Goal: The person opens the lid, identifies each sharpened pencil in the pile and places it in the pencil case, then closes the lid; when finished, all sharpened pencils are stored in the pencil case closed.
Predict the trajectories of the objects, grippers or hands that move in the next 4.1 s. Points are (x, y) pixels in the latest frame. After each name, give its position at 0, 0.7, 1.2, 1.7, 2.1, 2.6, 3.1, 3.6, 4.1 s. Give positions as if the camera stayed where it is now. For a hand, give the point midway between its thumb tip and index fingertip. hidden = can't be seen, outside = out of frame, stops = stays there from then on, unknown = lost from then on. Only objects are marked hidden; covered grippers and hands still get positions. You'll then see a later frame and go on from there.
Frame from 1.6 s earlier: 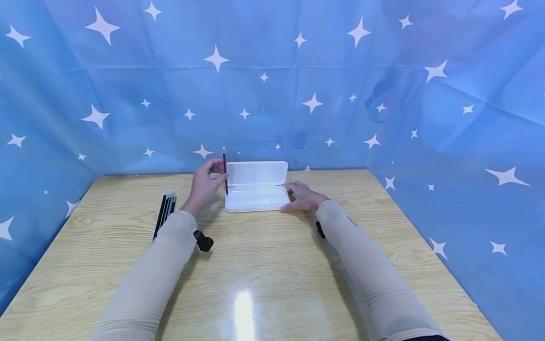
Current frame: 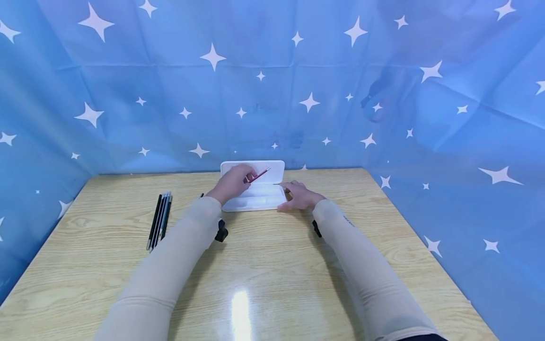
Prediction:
red pencil: (251, 181) (259, 192) (255, 196) stops
left hand: (260, 182) (265, 192) (266, 192) (251, 186) (221, 177) (188, 180) (180, 186) (184, 190) (189, 193)

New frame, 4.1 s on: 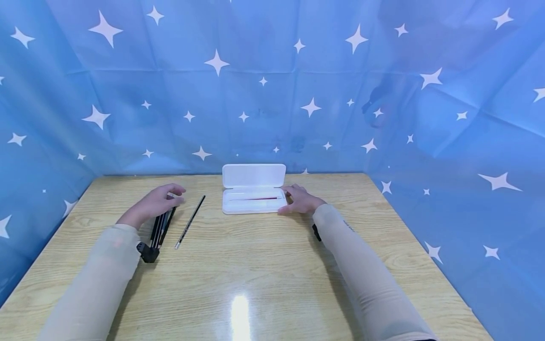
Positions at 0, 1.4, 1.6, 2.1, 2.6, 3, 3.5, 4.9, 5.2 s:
black pencil: (168, 224) (175, 223) (176, 223) (180, 227) (178, 226) (179, 222) (177, 221) (182, 204) (182, 195)
left hand: (191, 195) (190, 207) (190, 213) (191, 218) (188, 216) (187, 212) (188, 210) (192, 192) (190, 184)

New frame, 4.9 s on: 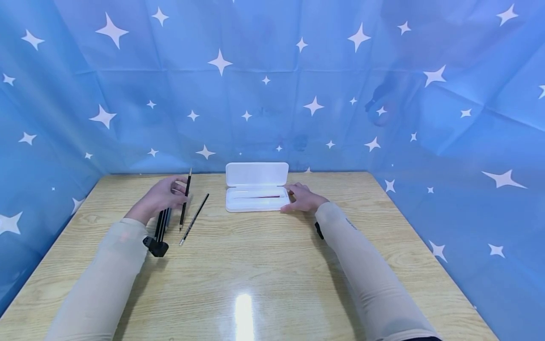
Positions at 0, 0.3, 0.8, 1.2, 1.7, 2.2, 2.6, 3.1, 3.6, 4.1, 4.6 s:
black pencil: (186, 200) (186, 191) (186, 177) (189, 174) (197, 171) (210, 169) (221, 170) (231, 172) (236, 175) (241, 178) (250, 181)
left hand: (195, 190) (194, 182) (191, 171) (196, 168) (204, 165) (217, 164) (227, 166) (238, 168) (244, 171) (250, 172) (261, 178)

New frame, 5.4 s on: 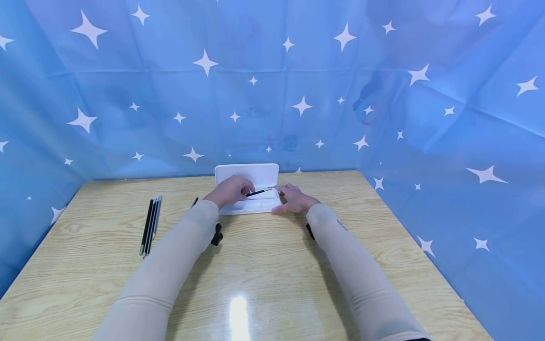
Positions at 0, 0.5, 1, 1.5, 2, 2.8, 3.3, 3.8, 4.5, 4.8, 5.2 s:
left hand: (257, 196) (257, 198) (255, 196) (242, 185) (218, 178) (182, 177) (166, 180) (165, 183) (169, 186) (171, 188) (173, 191)

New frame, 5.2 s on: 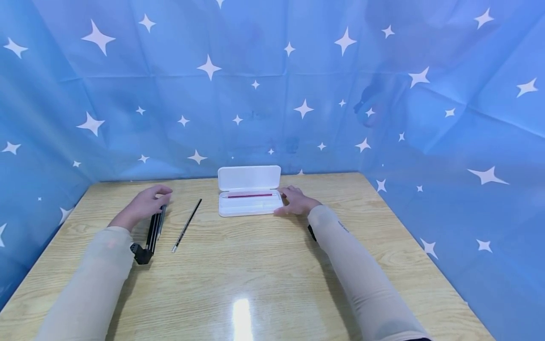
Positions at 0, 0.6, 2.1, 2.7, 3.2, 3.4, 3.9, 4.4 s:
teal pencil: (162, 220) (174, 217) hidden (179, 212) (179, 207) (179, 203) (182, 197) (188, 189)

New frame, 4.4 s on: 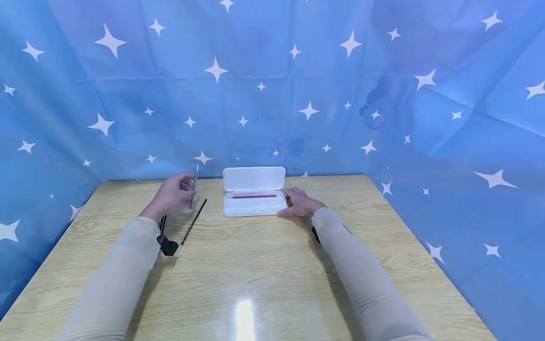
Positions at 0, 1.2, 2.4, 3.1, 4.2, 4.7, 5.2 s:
teal pencil: (194, 189) (213, 178) (233, 182) (242, 190) (250, 202) stops
left hand: (202, 184) (221, 173) (242, 180) (251, 190) (243, 194) (210, 184) (189, 183)

